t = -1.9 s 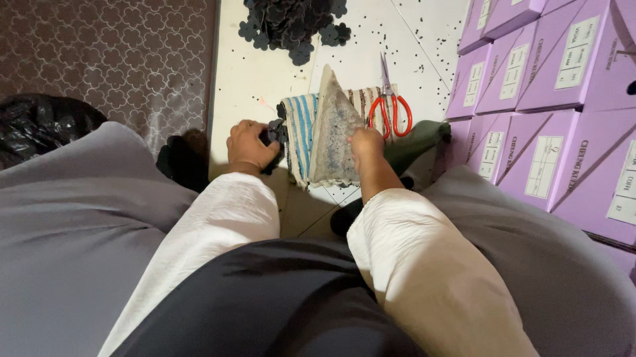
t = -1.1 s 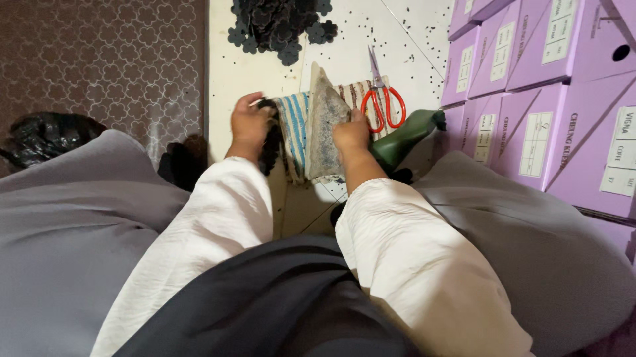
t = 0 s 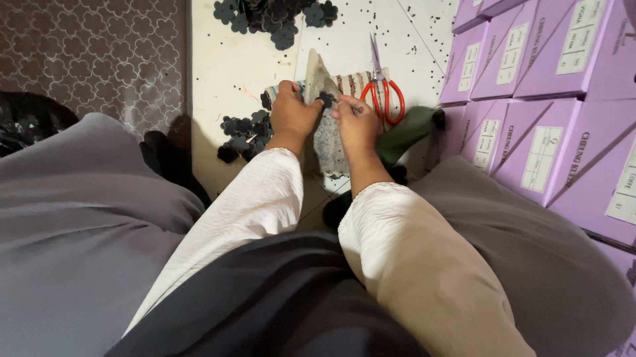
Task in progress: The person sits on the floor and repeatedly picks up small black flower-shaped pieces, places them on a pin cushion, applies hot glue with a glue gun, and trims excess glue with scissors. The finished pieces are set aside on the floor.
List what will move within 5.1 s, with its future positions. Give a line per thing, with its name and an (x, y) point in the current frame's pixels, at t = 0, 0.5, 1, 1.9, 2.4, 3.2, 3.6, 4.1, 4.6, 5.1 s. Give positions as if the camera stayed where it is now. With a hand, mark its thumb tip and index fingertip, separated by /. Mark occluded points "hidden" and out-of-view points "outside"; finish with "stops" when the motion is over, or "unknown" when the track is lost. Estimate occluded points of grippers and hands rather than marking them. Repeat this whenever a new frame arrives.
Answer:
green plastic shoe last: (405, 135) (405, 135) (405, 135) (405, 135) (405, 135) (405, 135) (405, 135) (404, 129) (403, 122) (363, 47)
thin metal hole punch: (348, 106) (344, 108) (343, 108) (339, 106) (337, 105) (333, 91) (330, 92) (330, 93) (331, 89) (338, 90)
left hand: (321, 102)/(296, 90) (321, 103)/(295, 92) (306, 100)/(292, 91) (321, 102)/(300, 89) (319, 107)/(319, 91) (328, 95)/(325, 88) (327, 97)/(329, 91) (331, 95)/(327, 91) (333, 95)/(327, 92) (334, 93)/(335, 88)
right hand: (343, 103)/(340, 99) (338, 105)/(333, 99) (336, 105)/(333, 100) (334, 106)/(331, 100) (331, 102)/(330, 98) (328, 90)/(334, 89) (324, 89)/(330, 90) (391, 114)/(421, 122) (374, 114)/(394, 120) (335, 100)/(393, 59)

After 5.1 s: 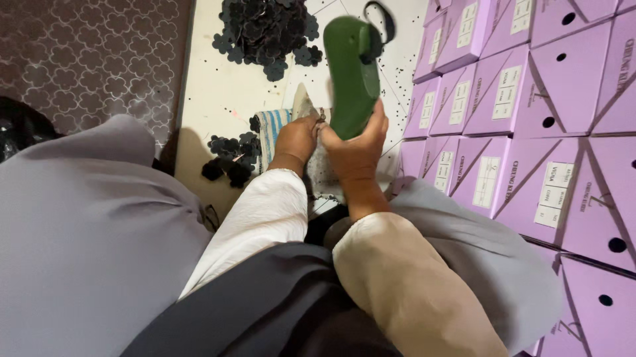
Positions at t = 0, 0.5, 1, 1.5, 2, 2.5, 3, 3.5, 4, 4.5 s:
green plastic shoe last: (353, 87) (358, 100) (335, 121) (334, 125) (336, 128) (335, 129) (380, 161) (375, 158) stops
black flower-shaped cutout: hidden hidden hidden hidden hidden hidden hidden hidden (313, 123) (310, 109)
left hand: (317, 124)/(318, 120) (315, 128)/(317, 124) (314, 128)/(318, 125) (312, 129)/(314, 128) (313, 131)/(314, 132) (312, 132)/(313, 132) (313, 130)/(314, 127) (315, 133)/(317, 125) (308, 133)/(302, 117) (311, 111)/(307, 103)
right hand: (325, 128)/(374, 99) (332, 133)/(360, 110) (320, 152)/(340, 122) (322, 162)/(344, 128) (324, 163)/(339, 130) (325, 157)/(350, 126) (363, 151)/(371, 157) (313, 133)/(316, 116) (329, 127)/(330, 123) (327, 124)/(326, 120)

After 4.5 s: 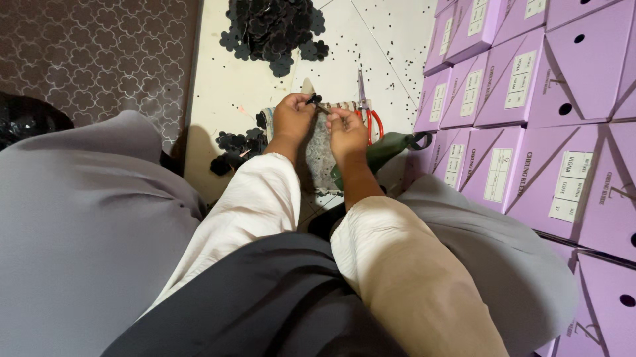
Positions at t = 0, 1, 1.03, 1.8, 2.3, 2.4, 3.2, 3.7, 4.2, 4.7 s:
thin metal hole punch: (325, 110) (326, 109) (327, 109) (329, 113) (338, 115) (354, 114) (358, 111) (381, 120) (366, 123) (367, 131)
black flower-shaped cutout: (315, 100) (322, 98) (323, 98) (303, 88) (317, 104) (322, 105) (322, 110) (326, 104) (303, 74) hidden
left hand: (316, 102)/(312, 95) (319, 104)/(314, 101) (319, 104)/(315, 101) (304, 95)/(294, 84) (315, 104)/(314, 105) (318, 107)/(320, 110) (316, 109)/(313, 118) (323, 114)/(322, 109) (305, 82)/(305, 85) (231, 92)/(236, 105)
right hand: (333, 116)/(332, 111) (331, 120)/(335, 120) (332, 118)/(334, 119) (335, 116)/(325, 126) (343, 122)/(334, 123) (340, 120)/(337, 121) (324, 116)/(338, 120) (351, 121)/(366, 124) (339, 128)/(338, 128) (343, 140)/(347, 138)

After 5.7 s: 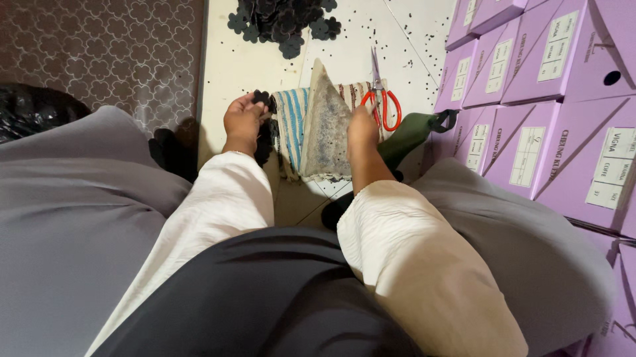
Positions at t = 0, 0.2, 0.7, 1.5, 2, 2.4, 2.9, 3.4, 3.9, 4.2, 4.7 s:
thin metal hole punch: (374, 109) (371, 109) (366, 110) (345, 116) (346, 117) (344, 117) (344, 118) (341, 117) (341, 116) (337, 111) (338, 110)
black flower-shaped cutout: (260, 97) (254, 91) (329, 111) (328, 114) (329, 114) (329, 114) (328, 112) (329, 113) (326, 114) hidden hidden
left hand: (261, 101)/(255, 93) (255, 96)/(252, 102) (320, 113)/(321, 111) (326, 120)/(304, 114) (326, 119)/(303, 116) (323, 118)/(302, 115) (327, 119)/(308, 110) (327, 118)/(304, 112) (322, 119)/(311, 104) (336, 113)/(337, 96) (338, 114)/(337, 109)
right hand: (358, 107)/(351, 117) (346, 111)/(346, 114) (367, 106)/(366, 100) (349, 111)/(348, 112) (346, 115)/(345, 114) (343, 115)/(343, 114) (344, 115)/(343, 112) (341, 116)/(342, 114) (340, 115)/(340, 113) (338, 113)/(337, 109) (391, 130)/(402, 135)

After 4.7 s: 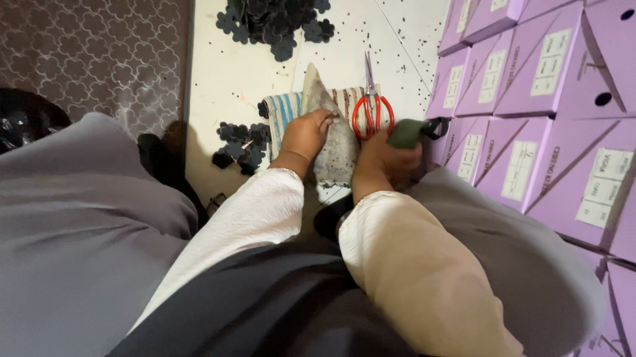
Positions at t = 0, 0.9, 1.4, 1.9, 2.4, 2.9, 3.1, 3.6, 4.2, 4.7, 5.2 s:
green plastic shoe last: (397, 139) (350, 100) (349, 125) (353, 124) (344, 129) (351, 112) (342, 123) (343, 127) (358, 95) (337, 114) (393, 152)
right hand: (382, 135)/(393, 140) (336, 128)/(357, 111) (337, 150)/(361, 120) (338, 150)/(361, 122) (337, 150)/(361, 120) (332, 136)/(376, 100) (326, 145)/(354, 112) (327, 152)/(351, 126) (326, 129)/(365, 98) (327, 136)/(363, 103) (380, 134)/(387, 144)

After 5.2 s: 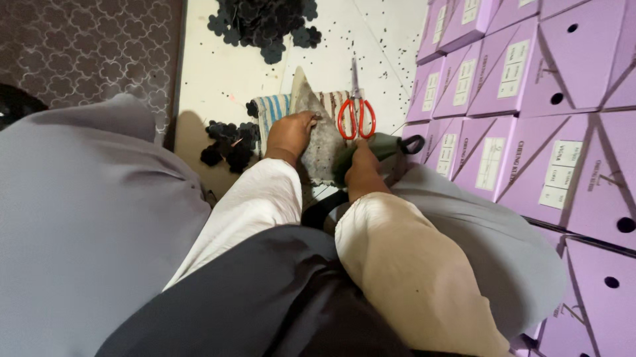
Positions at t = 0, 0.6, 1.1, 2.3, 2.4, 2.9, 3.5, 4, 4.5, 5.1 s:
black flower-shaped cutout: hidden (308, 119) (302, 97) (288, 75) (289, 78) (285, 85) hidden hidden hidden hidden
black flower-shaped cutout: hidden hidden hidden hidden hidden hidden hidden (215, 130) (227, 132) (291, 101)
left hand: (314, 120)/(313, 117) (307, 127)/(305, 110) (302, 101)/(297, 93) (291, 81)/(282, 75) (293, 82)/(286, 70) (288, 84)/(287, 89) (212, 75)/(202, 69) (225, 133)/(212, 126) (228, 134)/(226, 126) (289, 102)/(284, 94)
right hand: (365, 134)/(371, 145) (317, 117)/(318, 112) (322, 109)/(322, 107) (316, 112)/(305, 119) (323, 111)/(312, 115) (321, 120)/(314, 119) (320, 125)/(313, 127) (319, 125)/(318, 125) (317, 128)/(318, 125) (324, 126)/(330, 119)

